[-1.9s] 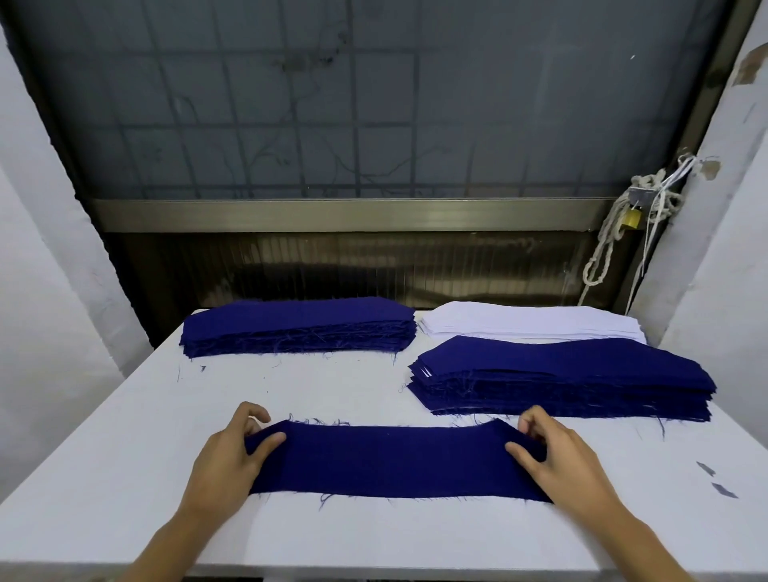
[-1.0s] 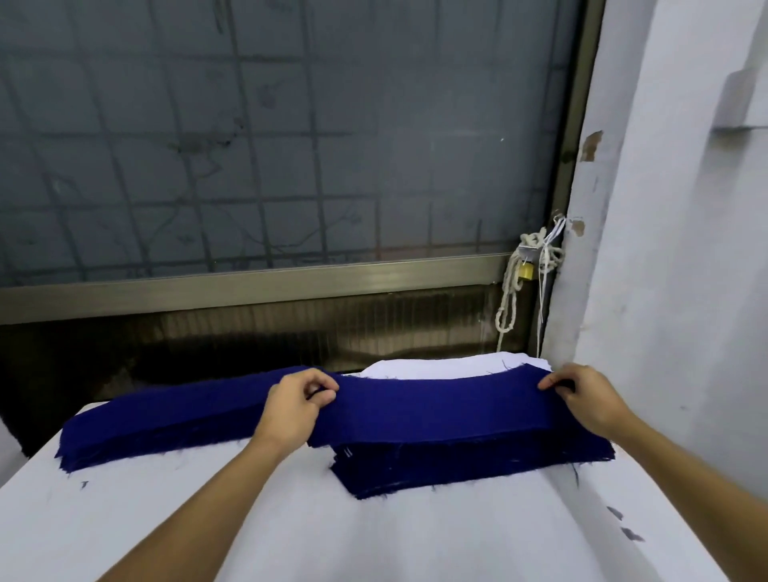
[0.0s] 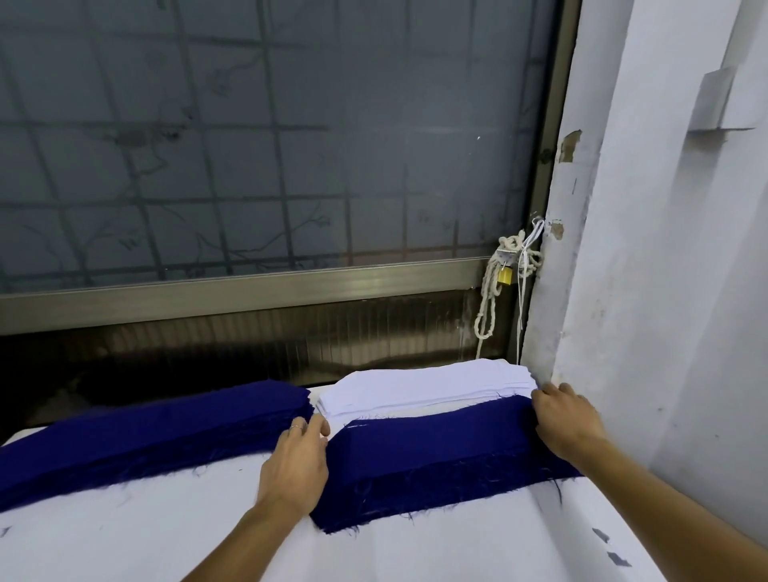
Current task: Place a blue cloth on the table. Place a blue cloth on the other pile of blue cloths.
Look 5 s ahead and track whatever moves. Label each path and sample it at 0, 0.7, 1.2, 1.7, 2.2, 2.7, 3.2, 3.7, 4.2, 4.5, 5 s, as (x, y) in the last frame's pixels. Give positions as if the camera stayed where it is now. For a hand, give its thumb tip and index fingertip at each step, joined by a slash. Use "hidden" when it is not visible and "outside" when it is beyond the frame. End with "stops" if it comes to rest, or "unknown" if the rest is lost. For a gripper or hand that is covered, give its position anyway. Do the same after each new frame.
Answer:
blue cloth piece: (432, 437) (460, 433) stops
blue cloth piece: (150, 425) (150, 425) (171, 415) (169, 412) (179, 396) (220, 420) (281, 581) outside outside outside outside
left hand: (317, 431)/(324, 423) (166, 416)/(164, 410) (176, 420)/(179, 410) (190, 432)/(187, 396) (92, 413)/(90, 409) (69, 426)/(81, 426) (117, 566)/outside outside outside outside (239, 436)/(236, 440)
right hand: (536, 405)/(528, 395) (294, 391)/(287, 394) (245, 398)/(249, 371) (228, 395)/(227, 388) (297, 370)/(298, 368) (371, 369)/(356, 386) (426, 508)/(420, 533) (444, 551)/(434, 543) (456, 548)/(440, 554) (458, 547)/(440, 548) (422, 409)/(414, 408)

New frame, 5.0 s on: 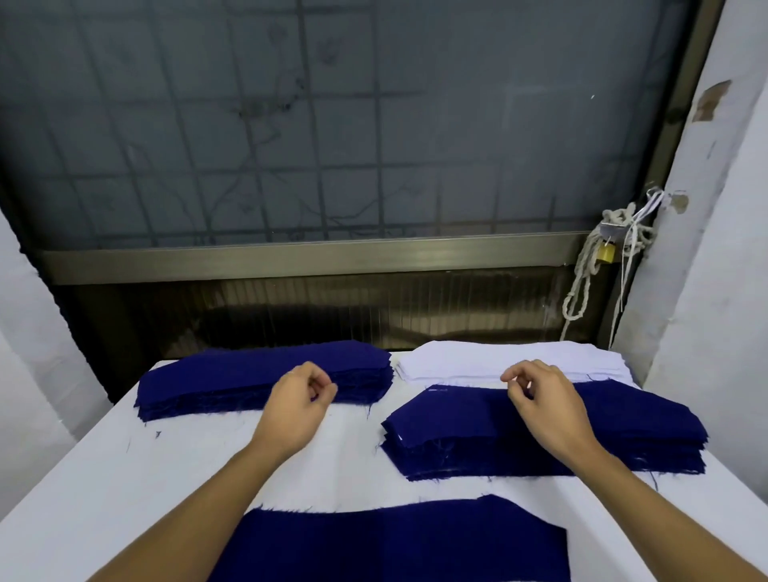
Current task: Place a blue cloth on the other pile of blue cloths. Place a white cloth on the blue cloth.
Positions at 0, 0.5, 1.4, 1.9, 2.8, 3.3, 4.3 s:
white cloth piece: (510, 358) (510, 358) (532, 351) (537, 345) (394, 311) (358, 385) (379, 531)
left hand: (337, 383)/(335, 386) (426, 345)/(419, 343) (458, 334)/(455, 338) (476, 341)/(475, 309) (317, 253)/(311, 275) (206, 339)/(214, 358) (224, 525)/(224, 539)
right hand: (509, 381)/(501, 378) (475, 353)/(477, 350) (472, 344)/(476, 334) (474, 336)/(482, 311) (451, 338)/(463, 340) (462, 387)/(465, 394) (505, 507)/(507, 500)

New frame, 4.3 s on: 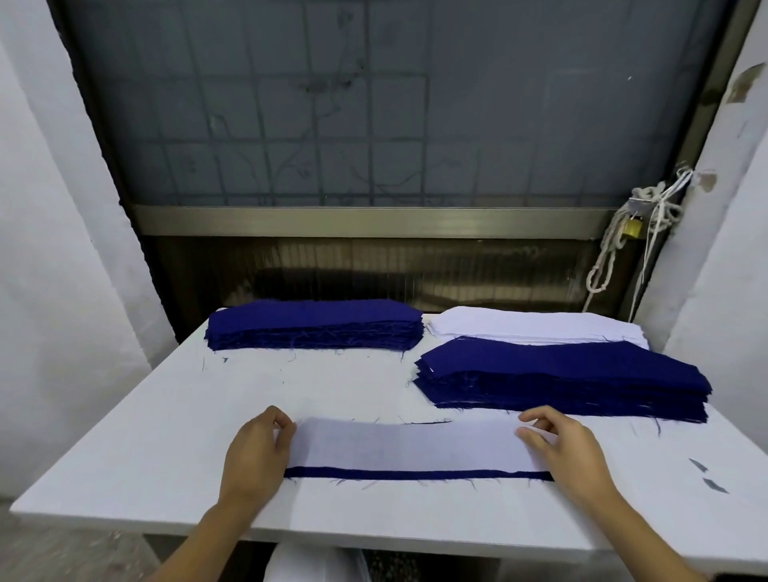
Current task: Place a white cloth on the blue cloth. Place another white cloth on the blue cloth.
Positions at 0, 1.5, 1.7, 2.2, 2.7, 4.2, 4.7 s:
blue cloth piece: (314, 314) (314, 314) (314, 314) (333, 313) (337, 303) (402, 379) (409, 428)
left hand: (285, 425)/(287, 433) (315, 301)/(310, 296) (320, 312)/(313, 312) (325, 313)/(324, 316) (356, 294)/(350, 281) (282, 342)/(274, 366) (286, 389)/(275, 411)
right hand: (520, 432)/(523, 425) (419, 310)/(415, 311) (406, 306)/(402, 309) (373, 304)/(371, 283) (364, 289)/(357, 289) (512, 366)/(505, 372) (516, 411)/(511, 422)

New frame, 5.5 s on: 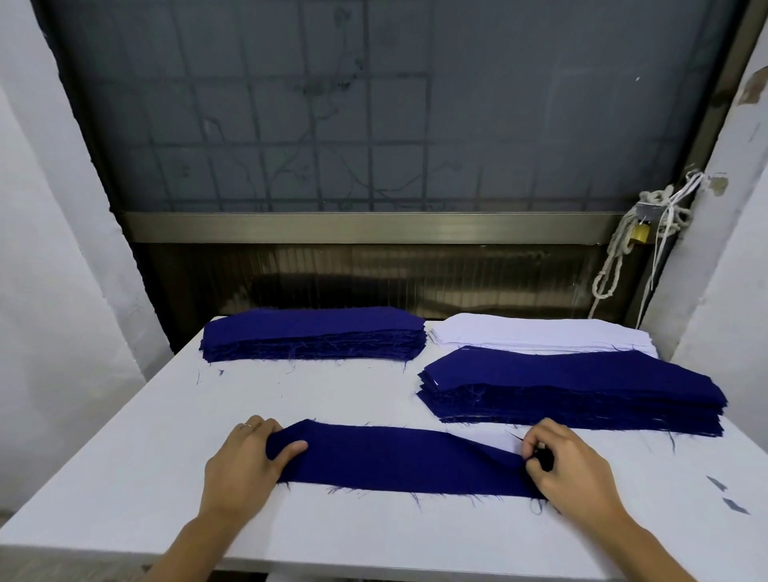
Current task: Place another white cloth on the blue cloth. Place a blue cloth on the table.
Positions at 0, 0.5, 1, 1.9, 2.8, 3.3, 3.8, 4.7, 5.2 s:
blue cloth piece: (412, 487) (412, 487) (418, 431) (416, 432) hidden hidden hidden hidden hidden
white cloth piece: (480, 438) (467, 438) (465, 437) (457, 440) (311, 442) hidden hidden hidden hidden
blue cloth piece: (406, 460) (405, 462) (404, 460) (406, 461) (408, 459) (406, 459) (467, 375) (531, 376) (531, 379)
left hand: (301, 436)/(282, 442) (279, 456)/(294, 451) (275, 455)/(291, 451) (260, 465)/(286, 469) (274, 455)/(305, 443) (286, 439)/(290, 447) (350, 348)/(355, 355) (435, 348)/(432, 360) (438, 353)/(425, 356)
right hand: (537, 466)/(530, 463) (538, 468)/(531, 469) (545, 469)/(531, 474) (546, 468)/(530, 475) (522, 458)/(517, 431) (521, 442)/(524, 437) (603, 362)/(598, 347) (677, 368)/(662, 370) (669, 362)/(661, 357)

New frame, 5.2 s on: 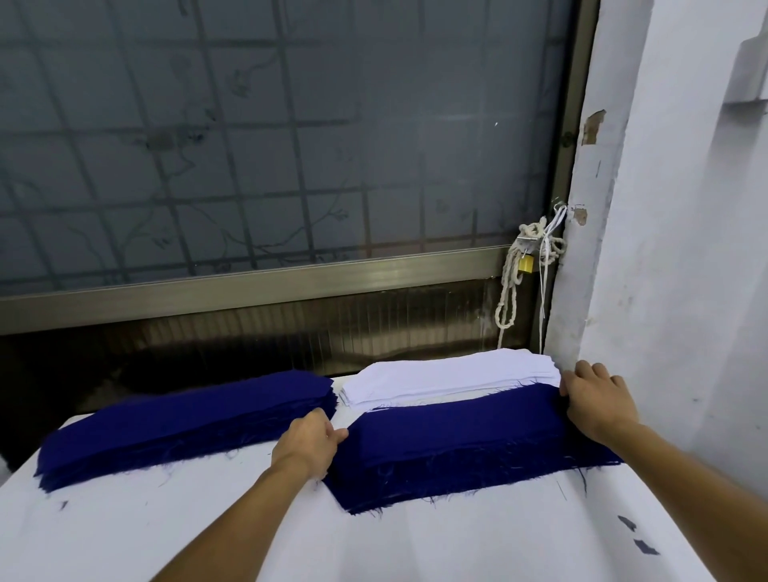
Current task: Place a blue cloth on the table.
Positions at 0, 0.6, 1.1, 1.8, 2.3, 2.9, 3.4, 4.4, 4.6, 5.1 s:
blue cloth piece: (450, 426) (479, 420) stops
blue cloth piece: (190, 410) (190, 410) (190, 410) (218, 407) (225, 398) (268, 402) (325, 506) (333, 558) (356, 555) (356, 555)
left hand: (342, 424)/(329, 431) (250, 383)/(247, 392) (216, 398)/(206, 395) (213, 387)/(213, 384) (154, 396)/(156, 394) (110, 413)/(121, 420) (142, 545)/(144, 567) outside (174, 525)/(162, 522) (309, 377)/(309, 380)
right hand: (569, 391)/(561, 386) (378, 369)/(371, 369) (294, 377)/(296, 367) (256, 377)/(252, 365) (302, 358)/(302, 354) (361, 359)/(354, 363) (416, 473)/(415, 467) (469, 524)/(457, 527) (463, 483)/(455, 485) (438, 373)/(435, 372)

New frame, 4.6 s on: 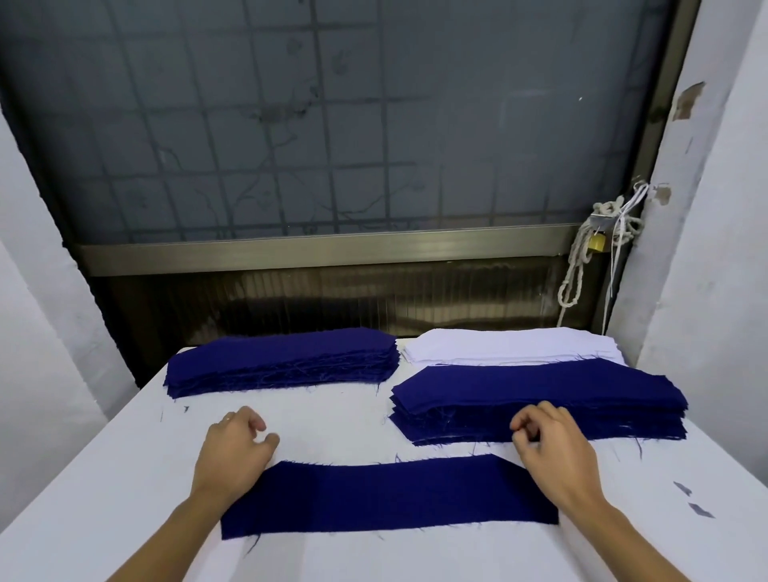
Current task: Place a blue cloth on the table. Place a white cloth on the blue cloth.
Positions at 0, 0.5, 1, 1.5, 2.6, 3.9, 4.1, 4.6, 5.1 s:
white cloth piece: (512, 344) (512, 344) (512, 344) (525, 341) (420, 314) (392, 489) (392, 487) (392, 488) (408, 486)
left hand: (275, 430)/(266, 425) (382, 329)/(382, 332) (430, 330)/(423, 331) (433, 323)/(425, 326) (339, 281)/(338, 294) (268, 460)/(261, 472) (266, 460)/(260, 475) (252, 467)/(263, 455) (362, 341)/(361, 342)
right hand: (520, 431)/(514, 430) (500, 337)/(497, 336) (477, 333)/(481, 333) (474, 336)/(478, 333) (482, 317)/(487, 328) (516, 470)/(503, 458) (518, 473)/(502, 468) (515, 463)/(506, 466) (502, 354)/(496, 355)

